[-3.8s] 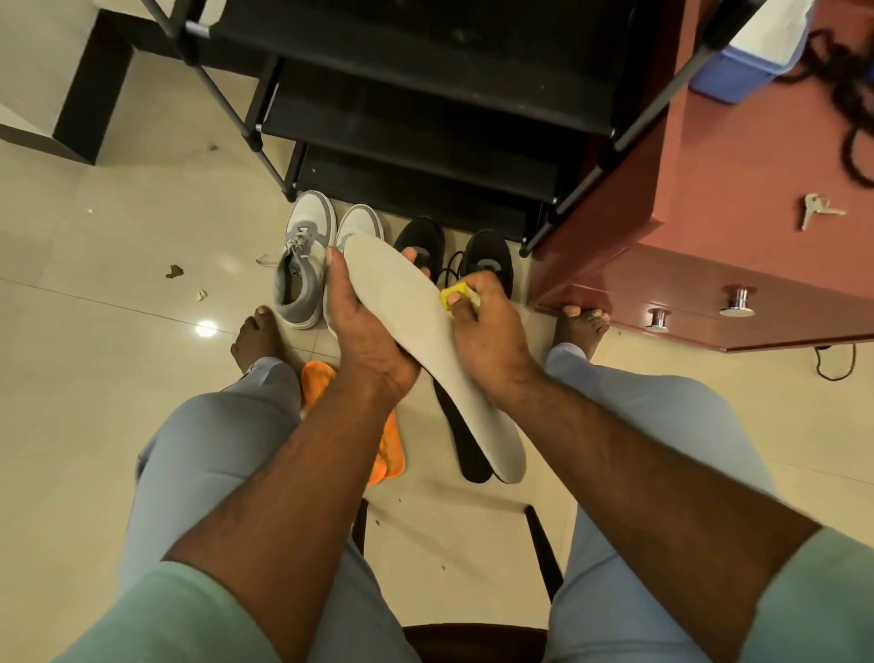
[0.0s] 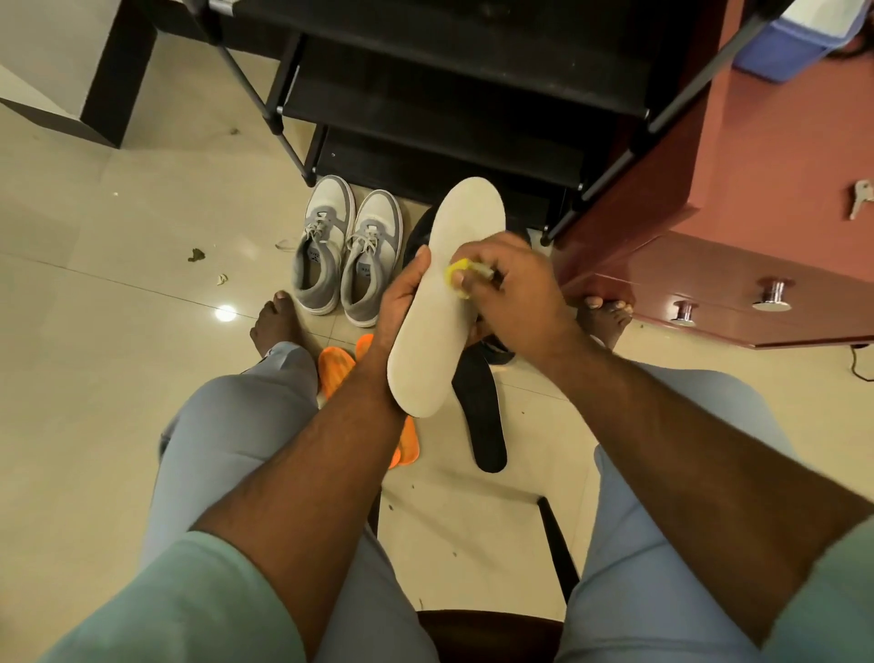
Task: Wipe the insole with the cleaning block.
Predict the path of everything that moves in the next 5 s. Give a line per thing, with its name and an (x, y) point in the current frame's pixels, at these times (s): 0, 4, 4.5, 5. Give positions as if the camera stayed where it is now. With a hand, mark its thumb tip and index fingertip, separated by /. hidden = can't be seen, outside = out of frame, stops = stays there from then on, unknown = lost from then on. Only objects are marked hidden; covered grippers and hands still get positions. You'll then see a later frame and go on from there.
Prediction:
small yellow cleaning block: (462, 273) (464, 273) (473, 270) (507, 240)
right hand: (456, 274)/(450, 261) (477, 277)/(463, 262) (487, 274)/(472, 261) (509, 248)/(504, 235)

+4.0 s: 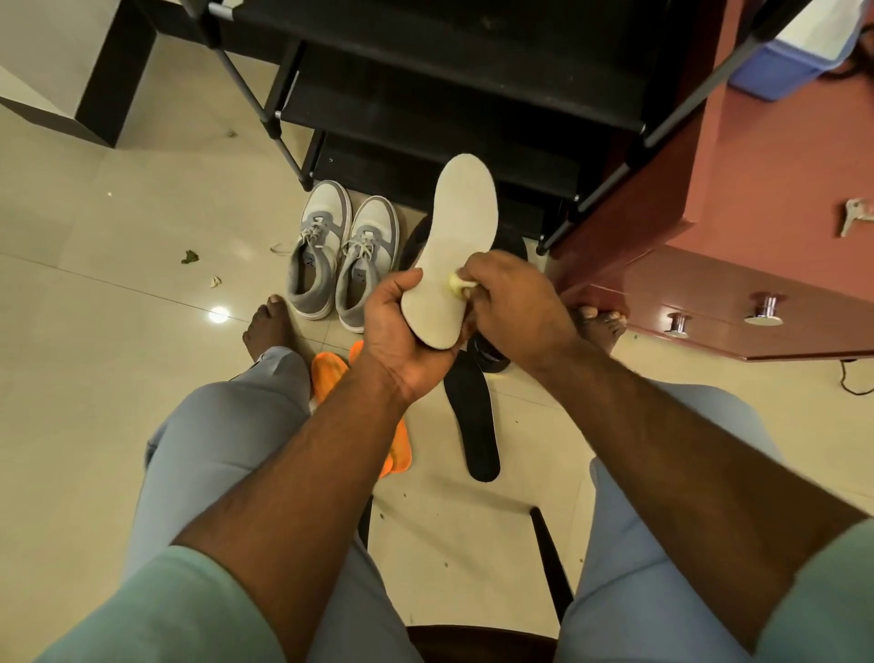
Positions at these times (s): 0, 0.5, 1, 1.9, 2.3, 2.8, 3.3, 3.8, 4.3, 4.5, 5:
white and black insole: (452, 252) (451, 243) (458, 254) (468, 263) (474, 268) (478, 264) (421, 258) (405, 251) (430, 253) (446, 251) (468, 288)
small yellow cleaning block: (460, 283) (469, 280) (503, 251) (498, 235) (484, 254) (464, 263) (423, 346) (427, 337) (445, 315) (461, 295) (471, 282)
left hand: (428, 273)/(451, 267) (419, 279)/(451, 257) (439, 284)/(482, 258) (437, 259)/(493, 281) (446, 267)/(498, 289) (451, 271)/(495, 299) (399, 261)/(453, 275) (375, 266)/(434, 265) (395, 270)/(446, 270) (418, 272)/(456, 270) (459, 278)/(503, 284)
right hand: (473, 287)/(459, 271) (483, 284)/(468, 271) (506, 259)/(500, 245) (504, 239)/(493, 223) (496, 255)/(482, 242) (480, 262)/(458, 245) (445, 342)/(420, 337) (452, 340)/(430, 330) (469, 317)/(449, 310) (476, 299)/(460, 286) (482, 285)/(469, 267)

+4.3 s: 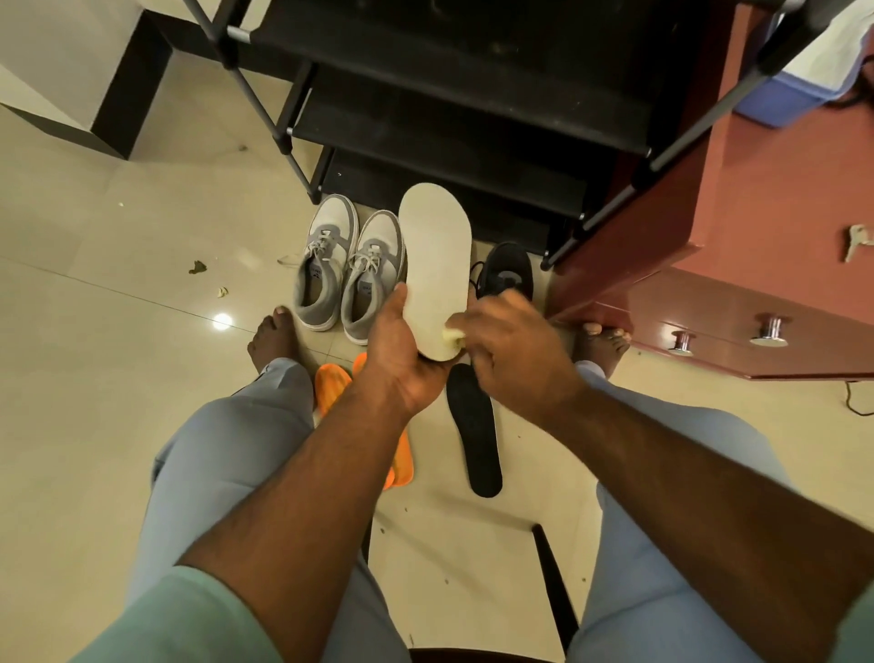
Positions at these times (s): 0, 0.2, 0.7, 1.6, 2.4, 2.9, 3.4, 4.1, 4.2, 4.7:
white and black insole: (437, 271) (453, 269) (474, 306) (435, 432) (445, 442) stops
small yellow cleaning block: (452, 334) (468, 314) (478, 300) (452, 388) (450, 392) (439, 365) (470, 299) (423, 277) (421, 274) (441, 270)
orange insole: (402, 451) (402, 451) (402, 451) (402, 451) (402, 451) (392, 363) (450, 190) (453, 172) (444, 172) (430, 141)
left hand: (403, 287)/(453, 288) (425, 290)/(463, 287) (466, 297)/(510, 304) (465, 469)/(407, 436) (391, 386)/(356, 361) (370, 378)/(361, 376) (386, 320)/(380, 288) (407, 215)/(475, 244) (404, 212)/(470, 237) (401, 218)/(451, 217)
right hand: (476, 336)/(456, 328) (483, 318)/(467, 304) (489, 304)/(476, 286) (452, 390)/(447, 383) (451, 393)/(448, 385) (440, 365)/(438, 355) (469, 300)/(460, 287) (421, 279)/(411, 265) (420, 278)/(409, 265) (445, 273)/(433, 263)

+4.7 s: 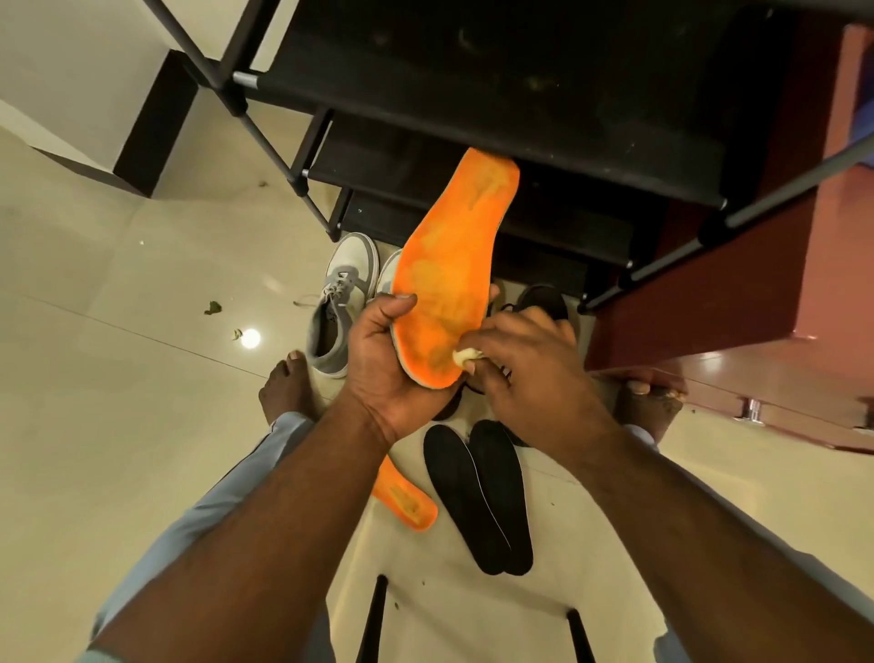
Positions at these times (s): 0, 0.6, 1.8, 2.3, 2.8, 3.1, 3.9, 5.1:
small yellow cleaning block: (466, 357) (479, 454) (449, 657) outside outside outside outside outside
orange insole: (452, 268) (399, 626) hidden hidden hidden hidden hidden hidden
left hand: (418, 299)/(479, 287) (423, 385)/(490, 368) (393, 505)/(547, 554) (352, 520)/(544, 542) (353, 501)/(521, 512) (369, 500)/(525, 502) outside/(498, 608) (286, 643)/(474, 585)
right hand: (471, 362)/(456, 347) (490, 466)/(470, 443) outside/(435, 643) outside outside outside/(455, 654) outside outside

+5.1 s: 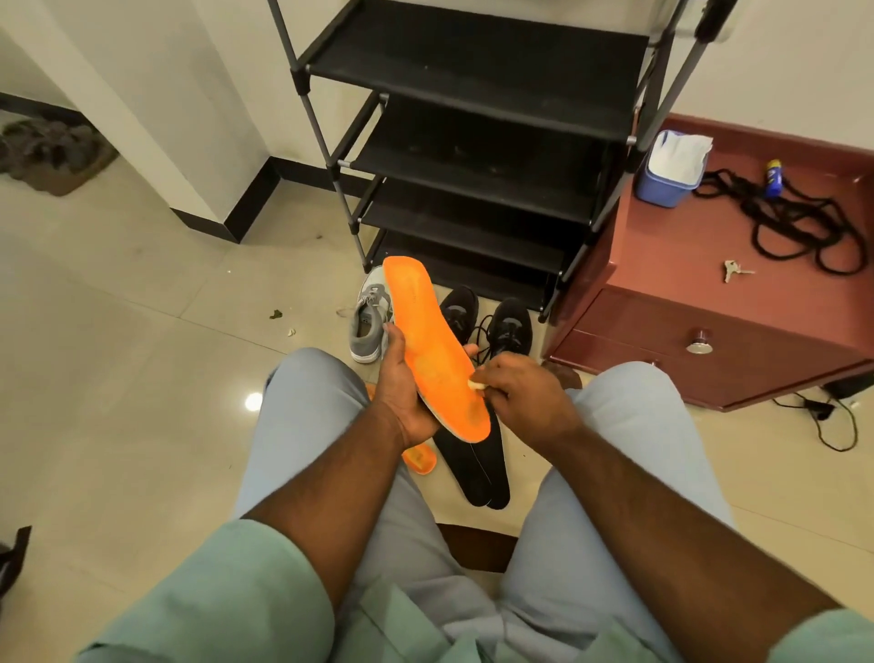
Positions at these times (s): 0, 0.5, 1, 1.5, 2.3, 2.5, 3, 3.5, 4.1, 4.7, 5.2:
small yellow cleaning block: (477, 384) (466, 419) (477, 383) (481, 404) (459, 437) (486, 388) (447, 453) (479, 390) (464, 410) (461, 428) (491, 411)
orange insole: (434, 350) (433, 348) (467, 374) (470, 387) (472, 397) (476, 410) (485, 404) (479, 411) (472, 388) (469, 373) (456, 372)
left hand: (388, 323)/(459, 334) (387, 326)/(459, 345) (426, 340)/(493, 364) (433, 344)/(494, 373) (442, 343)/(507, 386) (447, 341)/(516, 388) (435, 338)/(518, 398) (441, 338)/(527, 389) (433, 336)/(506, 373) (470, 370)/(497, 348) (449, 342)/(479, 354)
right hand: (486, 388)/(470, 376) (478, 419)/(459, 407) (488, 392)/(472, 382) (490, 411)/(477, 400) (470, 441)/(456, 423) (489, 389)/(482, 370) (458, 460)/(444, 445) (484, 395)/(475, 377) (465, 413)/(461, 396) (465, 429)/(455, 413) (487, 407)/(482, 394)

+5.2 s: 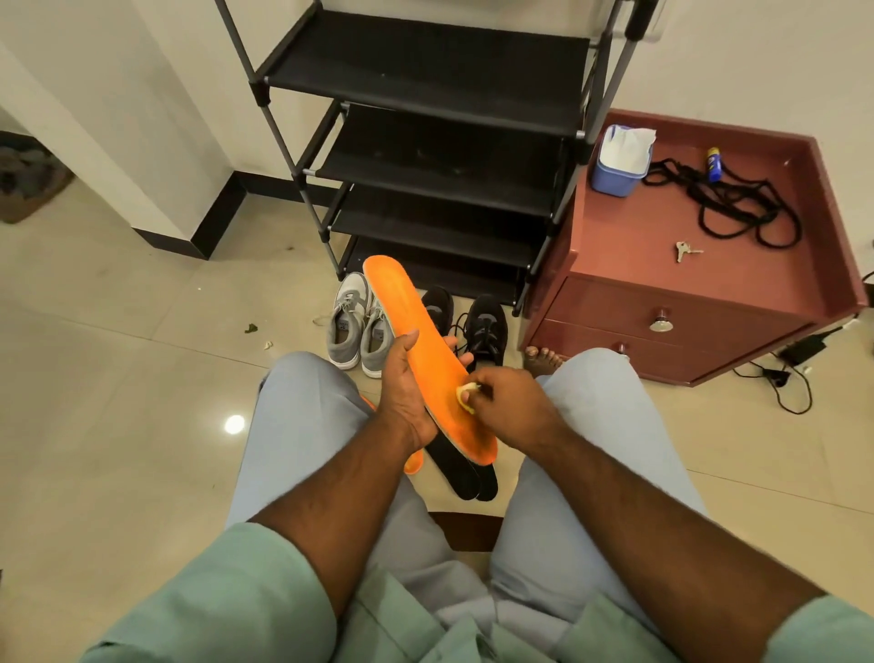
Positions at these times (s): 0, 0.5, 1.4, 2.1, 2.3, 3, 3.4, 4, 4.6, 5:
small yellow cleaning block: (467, 395) (465, 390) (431, 395) (419, 420) (419, 393) (427, 400) (432, 422) (450, 366) (442, 385) (439, 384)
orange insole: (432, 361) (439, 365) (430, 358) (432, 372) (436, 378) (437, 377) (435, 358) (446, 387) (438, 370) (429, 363)
left hand: (422, 331)/(453, 343) (411, 323)/(464, 332) (386, 320)/(447, 322) (379, 315)/(456, 329) (383, 318)/(475, 348) (383, 317)/(474, 343) (379, 314)/(459, 327) (401, 326)/(472, 347) (401, 319)/(454, 330) (419, 326)/(450, 321)
right hand: (463, 391)/(458, 380) (463, 386)/(459, 376) (435, 398)/(428, 389) (429, 422)/(417, 414) (427, 396)/(414, 387) (435, 400)/(425, 393) (442, 422)/(428, 416) (458, 368)/(448, 354) (453, 387)/(440, 373) (446, 382)/(435, 375)

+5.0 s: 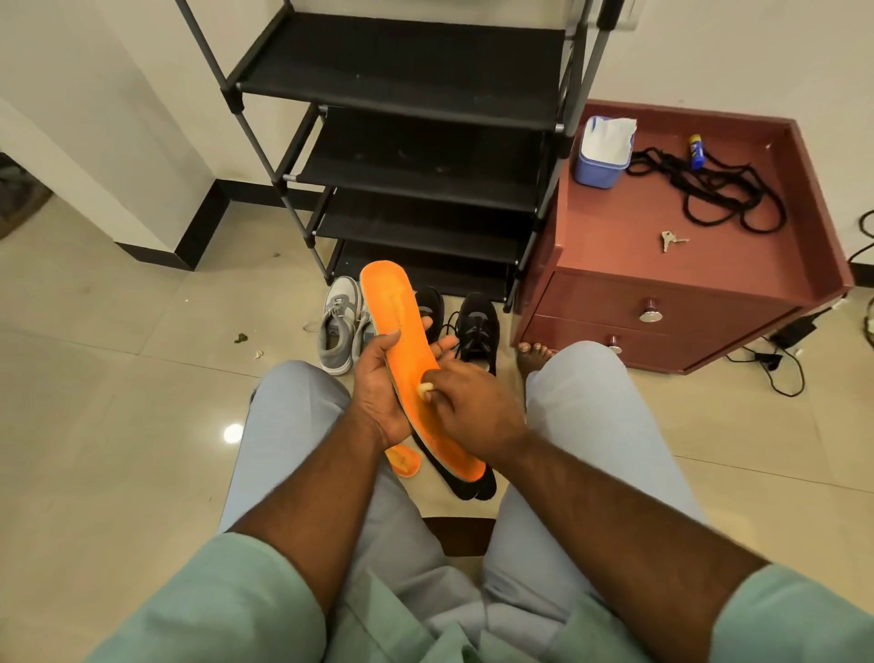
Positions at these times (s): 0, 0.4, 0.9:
left hand: (403, 332)/(435, 325) (411, 352)/(427, 329) (358, 320)/(437, 320)

